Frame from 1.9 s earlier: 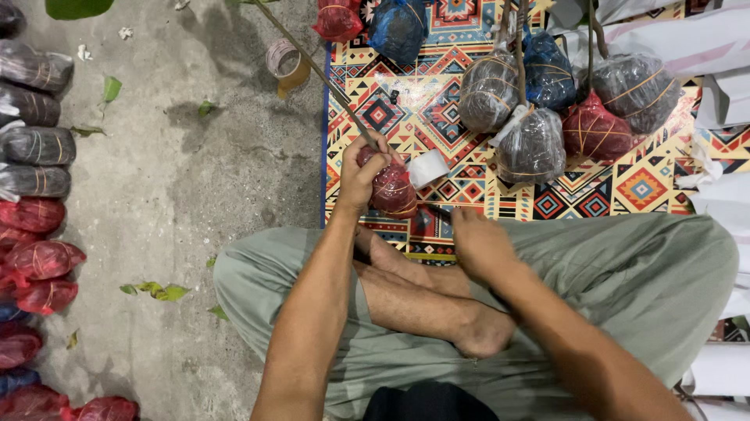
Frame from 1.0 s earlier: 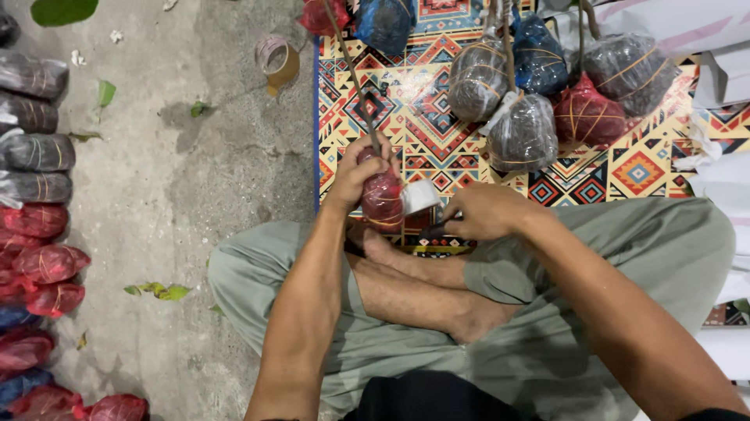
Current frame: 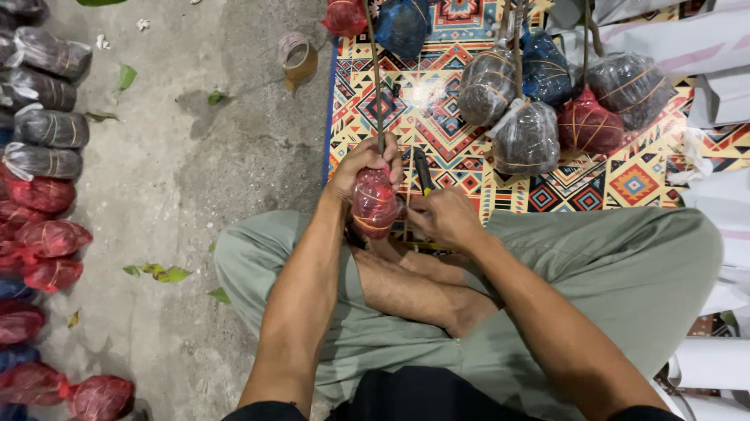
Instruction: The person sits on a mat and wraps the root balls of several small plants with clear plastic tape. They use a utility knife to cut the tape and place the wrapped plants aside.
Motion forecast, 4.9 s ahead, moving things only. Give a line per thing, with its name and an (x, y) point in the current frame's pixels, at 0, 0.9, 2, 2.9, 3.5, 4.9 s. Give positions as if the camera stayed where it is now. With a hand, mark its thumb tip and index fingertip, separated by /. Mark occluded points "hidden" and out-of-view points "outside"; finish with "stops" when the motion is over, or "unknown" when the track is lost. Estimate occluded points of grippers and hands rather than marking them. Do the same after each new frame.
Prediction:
sapling with dark red wrapped root ball: (374, 203) (458, 174) outside (646, 40) (638, 58) (564, 205)
sapling with gray wrapped root ball: hidden outside outside outside (338, 102) (383, 180)
clear tape roll: (404, 216) (448, 182) (448, 182) (448, 182) (448, 182) (457, 232)
left hand: (379, 165)/(383, 161) (442, 52)/(500, 21) outside outside (357, 133)/(314, 70) (387, 153)/(385, 144)
right hand: (406, 212)/(416, 216) (460, 137)/(471, 109) outside (591, 57)/(662, 27) (609, 52)/(691, 7) (440, 291)/(436, 265)

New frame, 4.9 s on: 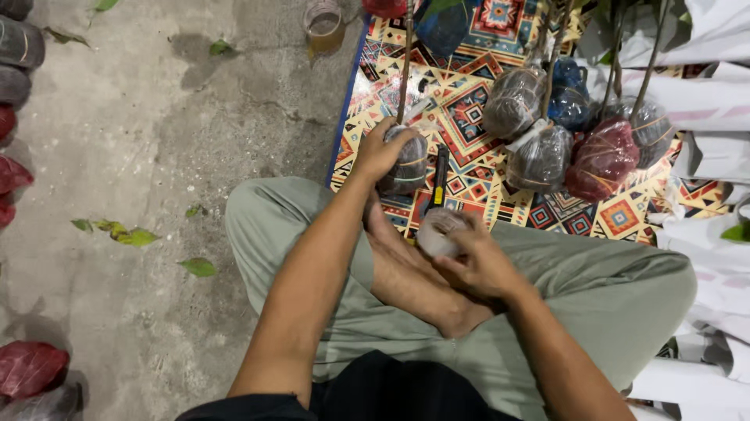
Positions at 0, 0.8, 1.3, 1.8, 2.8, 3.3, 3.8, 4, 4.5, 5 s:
sapling with gray wrapped root ball: (402, 160) (428, 193) (428, 193) (428, 193) (428, 193) (428, 193) (428, 193) (428, 193) (428, 193) (433, 219)
clear tape roll: (443, 233) (485, 200) (486, 199) (483, 196) (498, 138) (510, 148) (483, 173) (482, 181) (484, 190) (460, 194)
left hand: (412, 136)/(406, 131) (488, 219)/(464, 175) (487, 209)/(472, 186) (472, 196)/(473, 187) (485, 142)/(482, 134) (487, 172)/(484, 167) (496, 184)/(474, 166) (480, 185)/(470, 164) (463, 191)/(459, 191) (419, 192)/(417, 194)
right hand: (442, 268)/(441, 243) (527, 182)/(509, 196) (516, 209)/(504, 215) (507, 200)/(501, 207) (521, 152)/(522, 154) (509, 167)/(521, 161) (494, 200)/(507, 177) (492, 205)/(504, 186) (486, 198)/(498, 180) (449, 189)/(467, 189)

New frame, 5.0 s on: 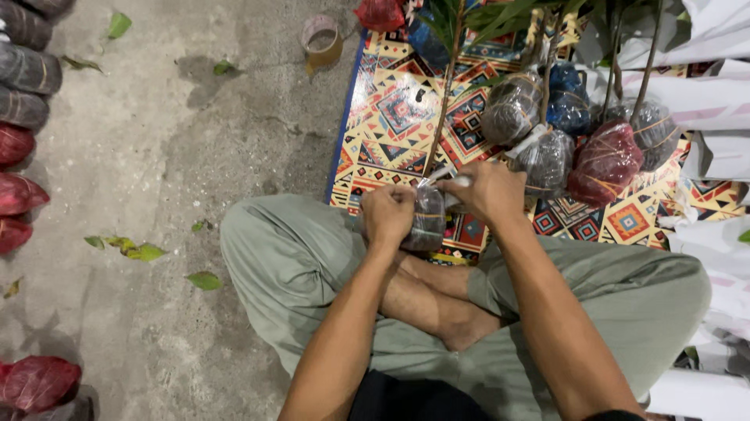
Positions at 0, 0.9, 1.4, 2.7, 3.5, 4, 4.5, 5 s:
sapling with gray wrapped root ball: (424, 218) (414, 215) (416, 216) (437, 241) (457, 217) (482, 181) (438, 191) (461, 180)
clear tape roll: (459, 187) (466, 170) (469, 169) (453, 181) (434, 145) (424, 173) (452, 227) (469, 225)
left hand: (411, 190)/(409, 192) (427, 157)/(426, 180) (424, 175)/(424, 183) (445, 200)/(435, 192) (449, 172)/(442, 166) (427, 149)/(424, 167) (456, 201)/(446, 219) (440, 174)/(439, 179)
right hand: (439, 185)/(459, 184) (444, 178)/(483, 151) (445, 180)/(483, 153) (448, 190)/(467, 161) (441, 246)/(451, 190) (461, 204)/(469, 156) (440, 190)/(434, 170) (457, 240)/(478, 226)

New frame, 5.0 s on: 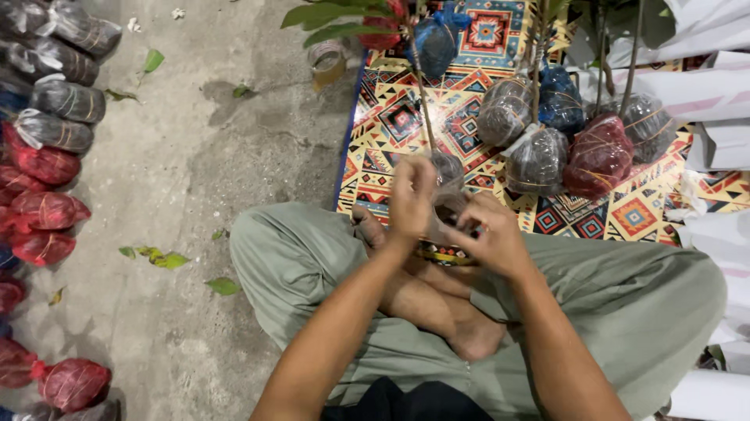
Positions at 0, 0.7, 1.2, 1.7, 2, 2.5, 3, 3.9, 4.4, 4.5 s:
sapling with gray wrapped root ball: (443, 175) (440, 207) (454, 218) (459, 219) (451, 206) (439, 169) (448, 173) (436, 151) (423, 119) (414, 123)
clear tape roll: (452, 220) (483, 211) (496, 192) (499, 170) (506, 162) (484, 126) (498, 123) (517, 102) (502, 116) (487, 111)
left hand: (427, 171)/(427, 177) (460, 177)/(458, 174) (438, 170)/(454, 189) (437, 187)/(443, 184) (418, 149)/(431, 161) (447, 151)/(436, 136) (427, 144)/(450, 134) (429, 154)/(412, 92) (443, 144)/(403, 94) (440, 124)/(401, 95)
right hand: (440, 233)/(461, 221) (464, 216)/(488, 204) (466, 211)/(510, 168) (479, 200)/(524, 146) (473, 172)/(535, 140) (456, 157)/(511, 97) (498, 140)/(536, 92) (474, 125)/(550, 62) (436, 134)/(549, 83) (432, 154)/(525, 90)

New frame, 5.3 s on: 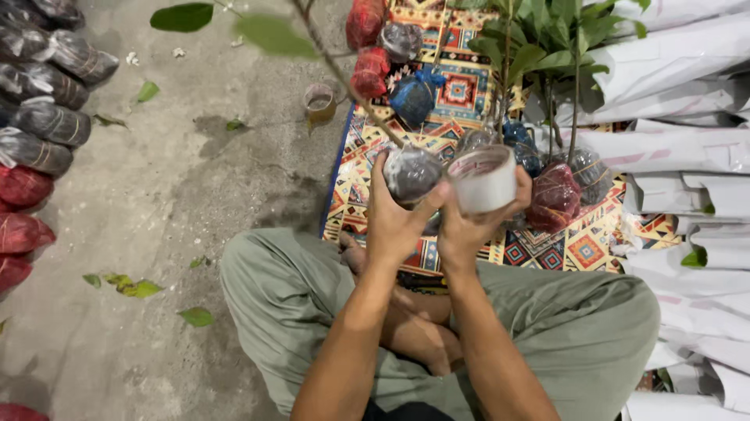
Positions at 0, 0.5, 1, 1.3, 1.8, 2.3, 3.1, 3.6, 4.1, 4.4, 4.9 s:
sapling with gray wrapped root ball: (414, 177) (422, 215) (410, 185) (415, 202) (412, 191) (408, 209) (409, 207) (417, 212) (412, 204) stops
clear tape roll: (482, 179) (480, 192) (482, 187) (485, 187) (504, 188) (465, 207) (455, 230) (455, 230) (455, 230) (454, 234) (434, 205)
black and yellow utility knife: (422, 282) (422, 282) (422, 282) (422, 282) (422, 282) (422, 282) (450, 283) (467, 245) (449, 269) (445, 254) (445, 254)
left hand: (442, 187)/(387, 148) (405, 209)/(402, 163) (428, 183)/(400, 151) (414, 213)/(398, 165) (387, 175)/(402, 167) (428, 209)/(401, 175) (425, 208)/(401, 173) (428, 213)/(417, 178) (423, 202)/(416, 172) (420, 207)/(414, 174) (417, 210)/(420, 167)
right hand: (443, 181)/(514, 169) (467, 184)/(494, 163) (440, 199)/(504, 184) (455, 189)/(499, 171) (449, 191)/(512, 180) (451, 203)/(473, 194) (457, 301)/(455, 286) (468, 252)/(476, 241) (452, 279)/(457, 264) (445, 238)/(461, 210) (429, 244)/(435, 248)

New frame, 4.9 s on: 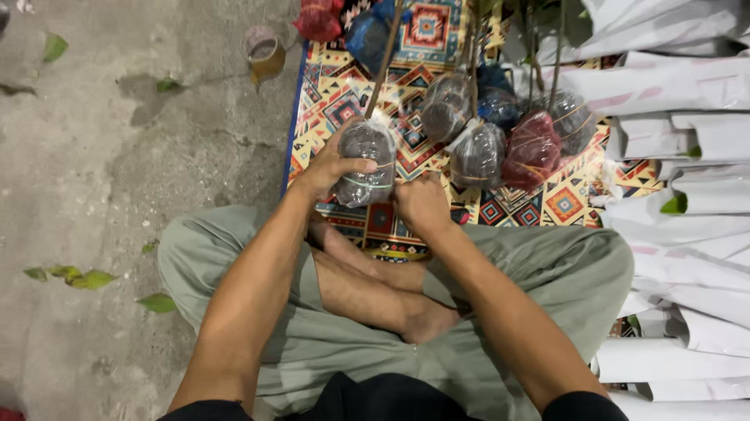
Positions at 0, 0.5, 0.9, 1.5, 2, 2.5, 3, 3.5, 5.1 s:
sapling with gray wrapped root ball: (364, 163) (397, 140) (429, 145) (494, 77) (480, 100) (479, 123) stops
clear tape roll: (384, 159) (359, 132) (338, 112) (338, 112) (190, 56) (303, 135) (294, 131) (326, 138) (333, 138)
left hand: (372, 166)/(370, 119) (415, 127)/(383, 82) (424, 119)/(420, 125) (305, 92)/(279, 85) (263, 54)/(259, 66) (355, 165)/(347, 147) outside outside outside
right hand: (395, 200)/(403, 202) (418, 132)/(437, 96) (408, 159)/(443, 109) (464, 74)/(522, 27) (479, 110)/(533, 51) (365, 121)/(367, 115) (331, 163)/(324, 146) (342, 163)/(341, 150) (350, 172)/(358, 164)

